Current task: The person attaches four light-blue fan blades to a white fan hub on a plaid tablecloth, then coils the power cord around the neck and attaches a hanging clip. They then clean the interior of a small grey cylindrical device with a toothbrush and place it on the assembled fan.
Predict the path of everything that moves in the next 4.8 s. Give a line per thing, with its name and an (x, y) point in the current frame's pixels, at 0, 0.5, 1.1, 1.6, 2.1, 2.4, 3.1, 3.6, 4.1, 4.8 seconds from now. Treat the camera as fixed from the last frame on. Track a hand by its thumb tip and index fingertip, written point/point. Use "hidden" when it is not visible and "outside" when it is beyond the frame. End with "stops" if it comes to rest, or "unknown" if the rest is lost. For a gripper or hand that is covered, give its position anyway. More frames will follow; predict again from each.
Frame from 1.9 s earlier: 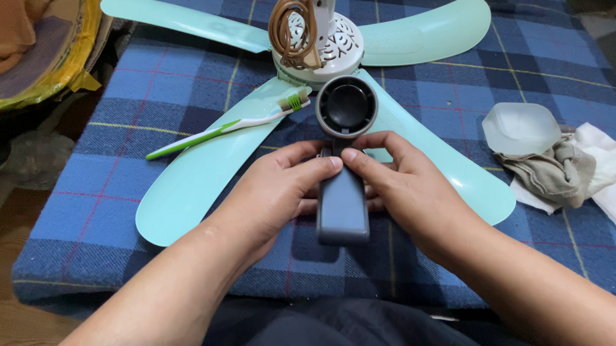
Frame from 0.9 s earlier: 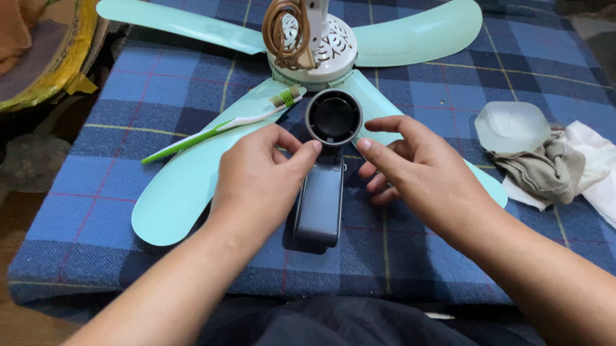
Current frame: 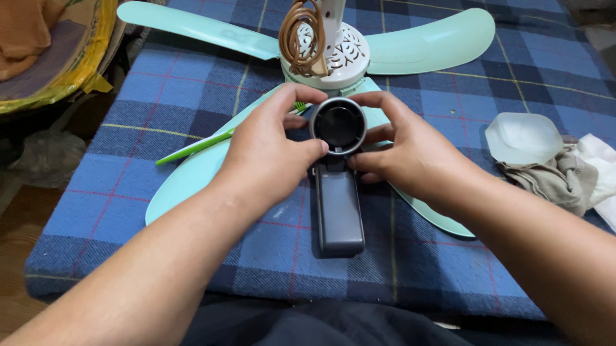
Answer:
small grey handheld fan: (336, 170) (336, 175) (335, 180) (338, 179) (336, 173) (335, 160) (332, 157) (332, 160) (331, 140) (331, 140)
green and white toothbrush: (223, 136) (223, 136) (223, 136) (223, 136) (223, 136) (223, 136) (223, 136) (223, 136) (252, 115) (278, 112)
left hand: (325, 148)/(320, 99) (331, 170)/(307, 122) (330, 170)/(309, 131) (336, 172)/(311, 123) (334, 172)/(311, 117) (332, 155)/(310, 101) (333, 138)/(314, 82) (324, 102)/(324, 83) (265, 115)/(254, 98) (283, 107)/(270, 106)
right hand: (348, 164)/(347, 106) (353, 168)/(355, 112) (353, 153)/(357, 112) (356, 161)/(354, 97) (351, 166)/(351, 97) (352, 152)/(356, 83) (349, 147)/(350, 95) (357, 105)/(343, 88) (374, 89)/(356, 88) (374, 95)/(361, 91)

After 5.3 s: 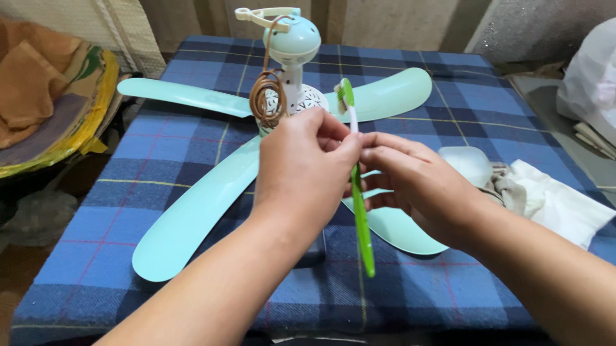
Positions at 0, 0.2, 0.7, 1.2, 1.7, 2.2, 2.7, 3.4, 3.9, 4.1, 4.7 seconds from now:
green and white toothbrush: (356, 179) (386, 177) (432, 165) (391, 140) stops
frosted glass spray bottle: (466, 164) (466, 164) (466, 164) (466, 164) (466, 164) (466, 164) (466, 164) (448, 173) (418, 155) (409, 146) (404, 141)
left hand: (356, 137)/(350, 144) (380, 142)/(372, 149) (256, 149)/(248, 153) (273, 144)/(257, 149) (294, 143)/(277, 142) (290, 139)/(279, 139) (267, 145)/(266, 151) (295, 129)/(302, 131) (273, 129)/(281, 134) (267, 131)/(275, 135) (258, 136)/(266, 139)
right hand: (365, 152)/(341, 155) (374, 171)/(353, 169) (414, 167)/(413, 154) (372, 152)/(378, 129) (308, 168)/(299, 131) (318, 154)/(313, 132) (413, 153)/(414, 136) (449, 199)/(433, 151) (431, 177)/(401, 117) (417, 168)/(386, 101) (399, 150)/(412, 113)

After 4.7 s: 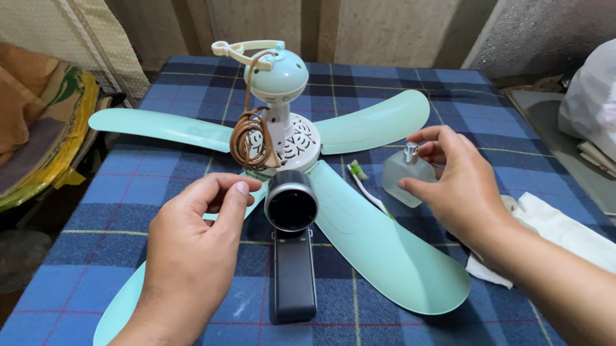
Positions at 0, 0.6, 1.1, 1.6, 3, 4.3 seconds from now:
crumpled grey-beige cloth: (506, 205) (506, 205) (482, 236) (457, 187) (455, 192) (455, 192)
left hand: (245, 187)/(255, 186) (239, 197)/(249, 196) (233, 200)/(244, 201) (223, 202)/(234, 203) (244, 204)/(235, 176) (233, 292)/(252, 263)
right hand: (402, 185)/(415, 145) (426, 217)/(452, 180) (470, 218)/(467, 175) (448, 171)/(441, 147) (332, 198)/(331, 168) (405, 250)/(389, 216)

